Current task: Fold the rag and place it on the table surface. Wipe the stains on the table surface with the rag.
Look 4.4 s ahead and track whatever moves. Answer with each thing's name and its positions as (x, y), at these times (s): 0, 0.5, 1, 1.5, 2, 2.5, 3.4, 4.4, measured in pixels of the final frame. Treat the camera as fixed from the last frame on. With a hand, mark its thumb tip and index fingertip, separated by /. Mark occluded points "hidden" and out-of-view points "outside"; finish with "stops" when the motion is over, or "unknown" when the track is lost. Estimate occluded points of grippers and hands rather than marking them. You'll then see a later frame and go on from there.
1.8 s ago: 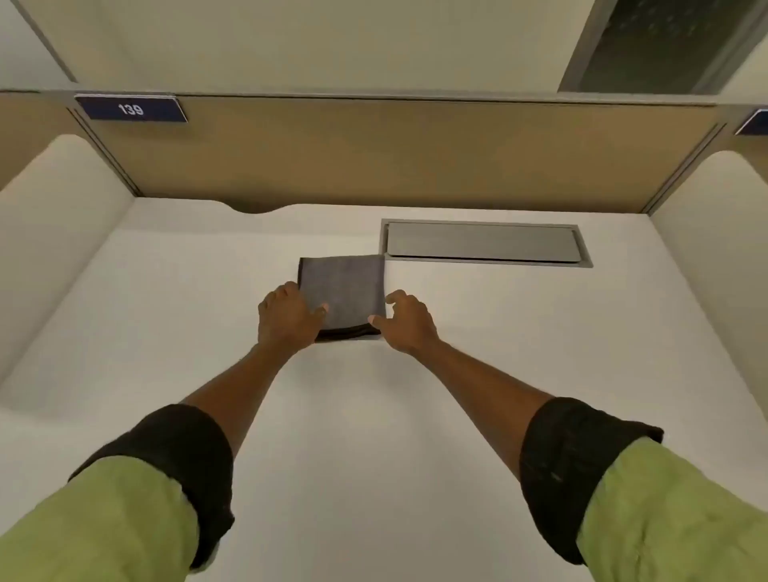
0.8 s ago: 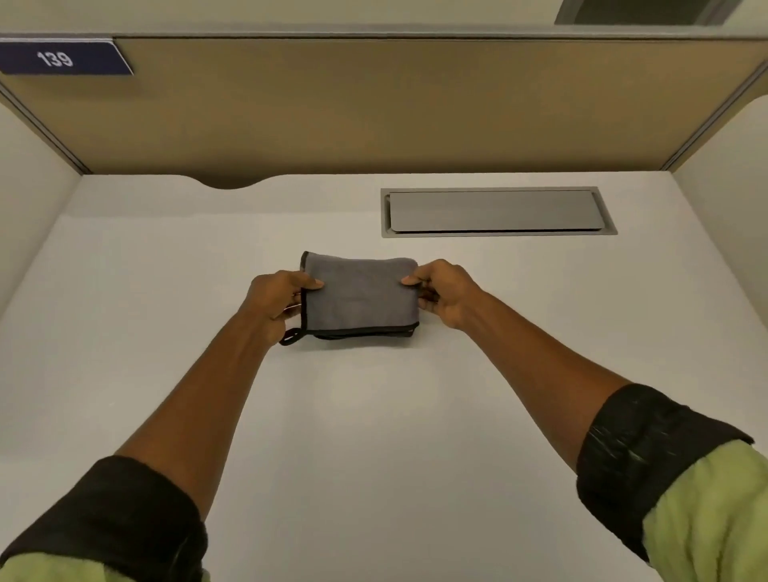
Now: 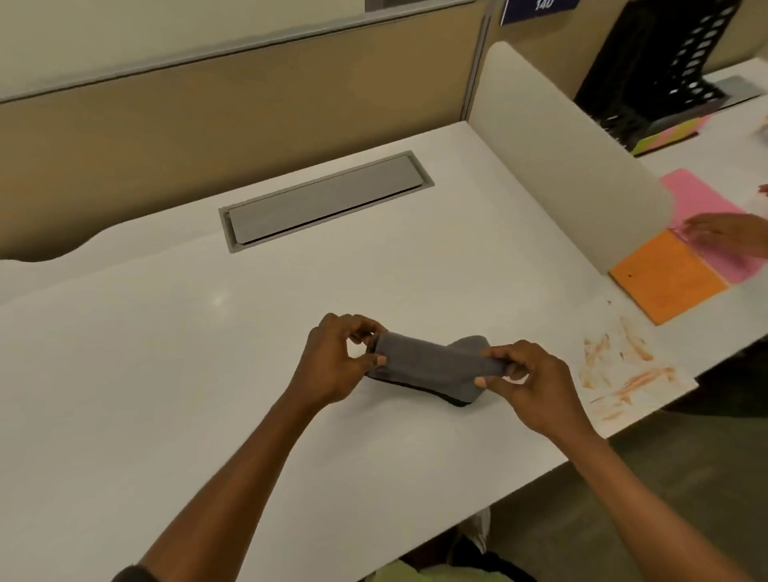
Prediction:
gray rag with black trim: (432, 366) (519, 398) (522, 400) (522, 374) (550, 377) (550, 386) (527, 409) (578, 363)
left hand: (383, 360)/(383, 335) (494, 349)/(478, 338) (489, 406)/(459, 359) (509, 452)/(465, 401) (510, 453)/(468, 403) (498, 449)/(467, 402) (519, 494)/(464, 405) (547, 460)/(479, 388)
right hand: (477, 384)/(483, 355) (563, 414)/(573, 396) (532, 408)/(517, 370) (510, 384)/(509, 340) (537, 389)/(542, 340) (545, 398)/(544, 350) (513, 422)/(516, 371) (569, 373)/(575, 326)

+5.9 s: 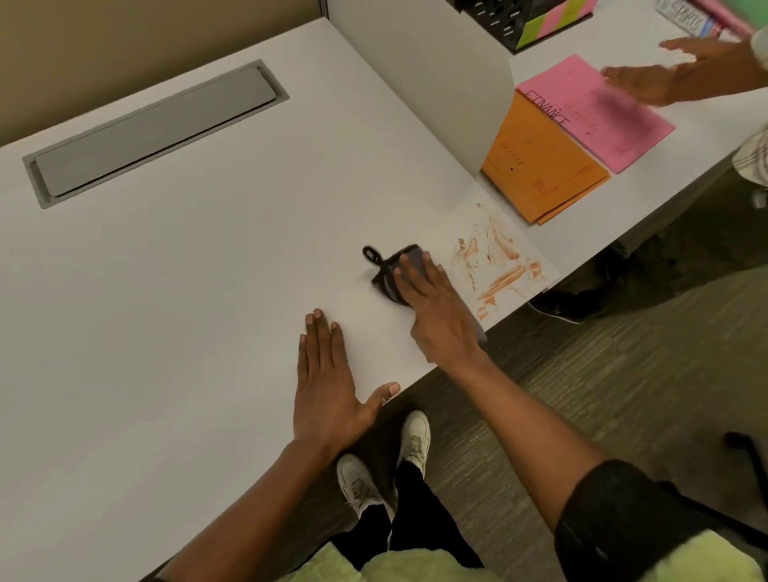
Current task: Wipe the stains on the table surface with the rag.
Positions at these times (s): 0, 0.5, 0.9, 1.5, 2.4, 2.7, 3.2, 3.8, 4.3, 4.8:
gray rag with black trim: (425, 293) (442, 311) (439, 286) (431, 283) (486, 236) (478, 243) (507, 262) (506, 287) (519, 270) (470, 270)
left hand: (397, 378)/(331, 319) (399, 336)/(358, 295) (399, 337)/(360, 295) (399, 337)/(360, 297) (400, 336)/(360, 296) stops
right hand: (426, 314)/(401, 267) (443, 335)/(422, 283) (428, 308)/(421, 252) (422, 302)/(418, 249) (480, 242)/(498, 207) (460, 241)/(479, 205) (489, 258)/(520, 229) (481, 286)/(509, 250) (504, 268)/(529, 233) (450, 275)/(458, 235)

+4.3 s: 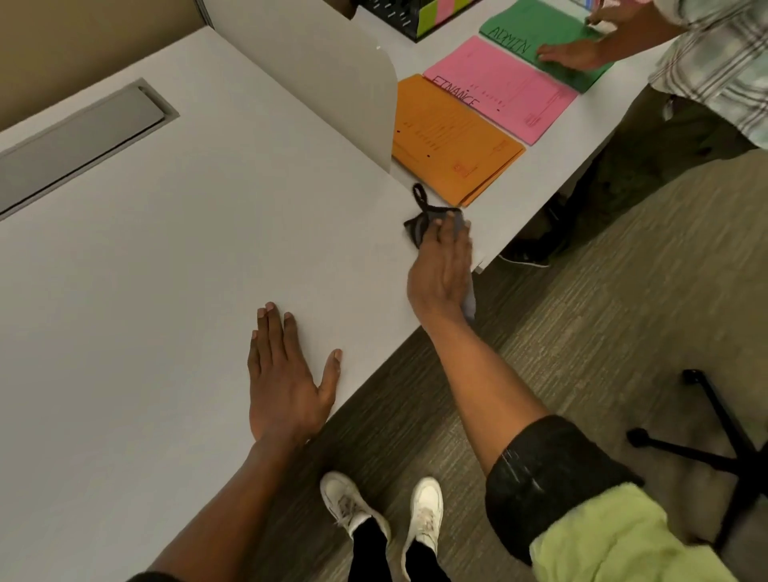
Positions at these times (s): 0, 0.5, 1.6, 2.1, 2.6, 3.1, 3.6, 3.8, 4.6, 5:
gray rag with black trim: (442, 257) (391, 266) (379, 291) (382, 292) (440, 239) (429, 223) (444, 262) (446, 230) (443, 221) (465, 264)
right hand: (427, 257)/(444, 218) (372, 274)/(372, 232) (374, 297)/(355, 266) (354, 328)/(344, 283) (424, 267)/(415, 223) (414, 234)/(402, 202) (424, 275)/(418, 236) (430, 243)/(429, 205) (429, 237)/(422, 195) (454, 285)/(452, 233)

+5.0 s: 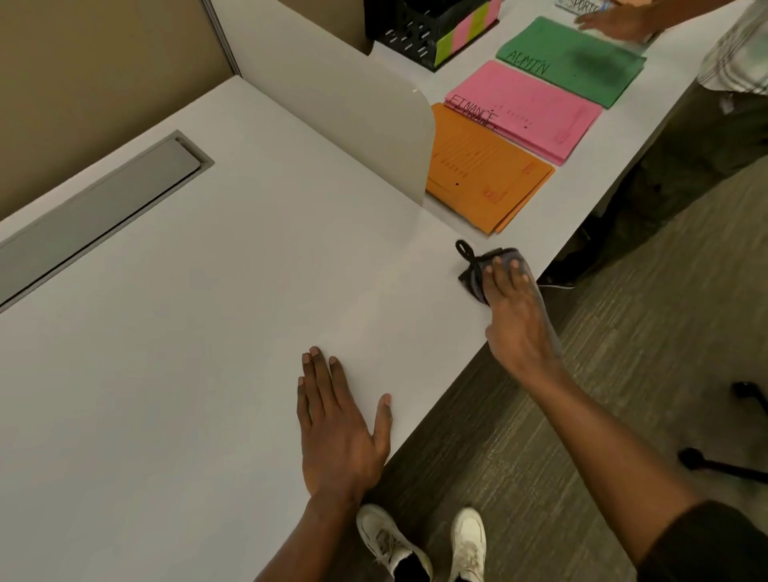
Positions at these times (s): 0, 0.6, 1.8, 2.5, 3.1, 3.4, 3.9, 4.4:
gray rag with black trim: (510, 298) (495, 306) (427, 318) (465, 287) (481, 288) (532, 317) (438, 241) (516, 326)
right hand: (500, 319)/(495, 266) (484, 330)/(465, 282) (429, 347)/(422, 302) (469, 298)/(467, 252) (487, 300)/(447, 266) (537, 333)/(486, 312) (464, 243)/(420, 227) (545, 344)/(498, 314)

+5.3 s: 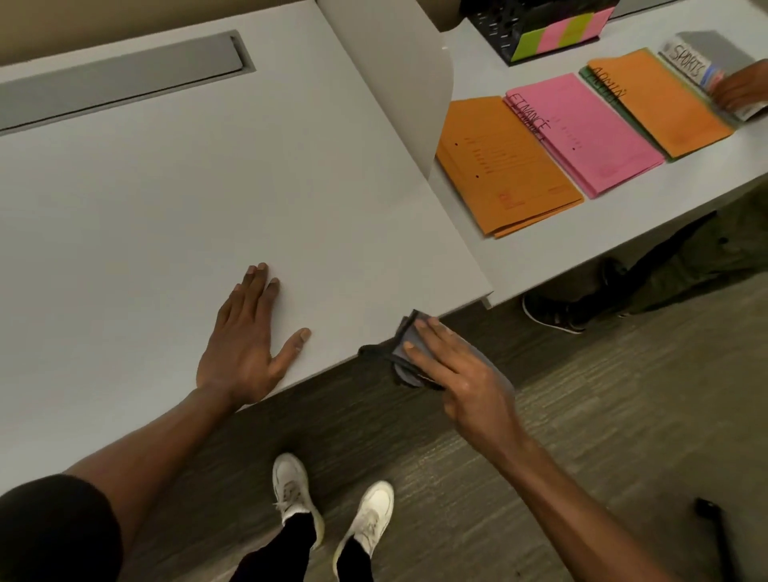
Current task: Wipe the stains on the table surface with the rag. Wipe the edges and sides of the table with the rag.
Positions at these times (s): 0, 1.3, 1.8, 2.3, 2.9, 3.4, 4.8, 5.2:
gray rag with black trim: (434, 359) (445, 370) (424, 339) (443, 323) (467, 319) (470, 312) (491, 278) (492, 274)
left hand: (304, 325)/(273, 274) (387, 324)/(371, 291) (367, 317)/(366, 293) (369, 317)/(367, 292) (373, 319)/(367, 293) (369, 318)/(364, 293) (410, 316)/(360, 284) (405, 318)/(360, 284)
right hand: (452, 377)/(417, 336) (452, 363)/(485, 346) (410, 355)/(452, 328) (433, 332)/(472, 310) (459, 316)/(503, 298) (478, 304)/(507, 282) (497, 278)/(480, 244) (495, 269)/(477, 238)

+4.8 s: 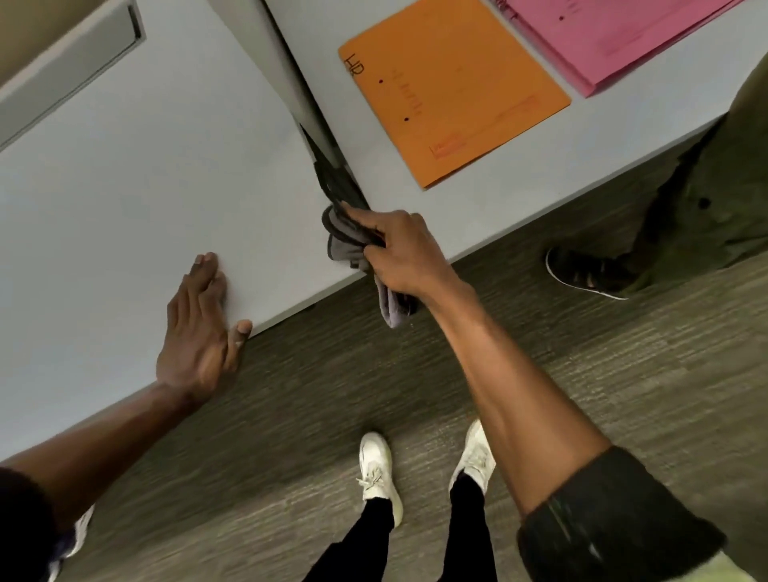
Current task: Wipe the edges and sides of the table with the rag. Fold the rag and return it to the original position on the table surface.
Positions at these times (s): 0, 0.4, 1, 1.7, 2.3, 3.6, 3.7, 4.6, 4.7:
gray rag with black trim: (370, 252) (369, 247) (377, 315) (285, 207) (211, 338) outside outside outside outside
left hand: (250, 312)/(219, 275) (248, 314)/(219, 274) (243, 313)/(218, 274) (180, 349)/(159, 301) (128, 421)/(108, 352) outside outside outside outside
right hand: (374, 252)/(351, 207) (369, 240)/(344, 200) (392, 302)/(370, 238) (312, 217)/(271, 170) (215, 350)/(181, 306) outside outside outside outside

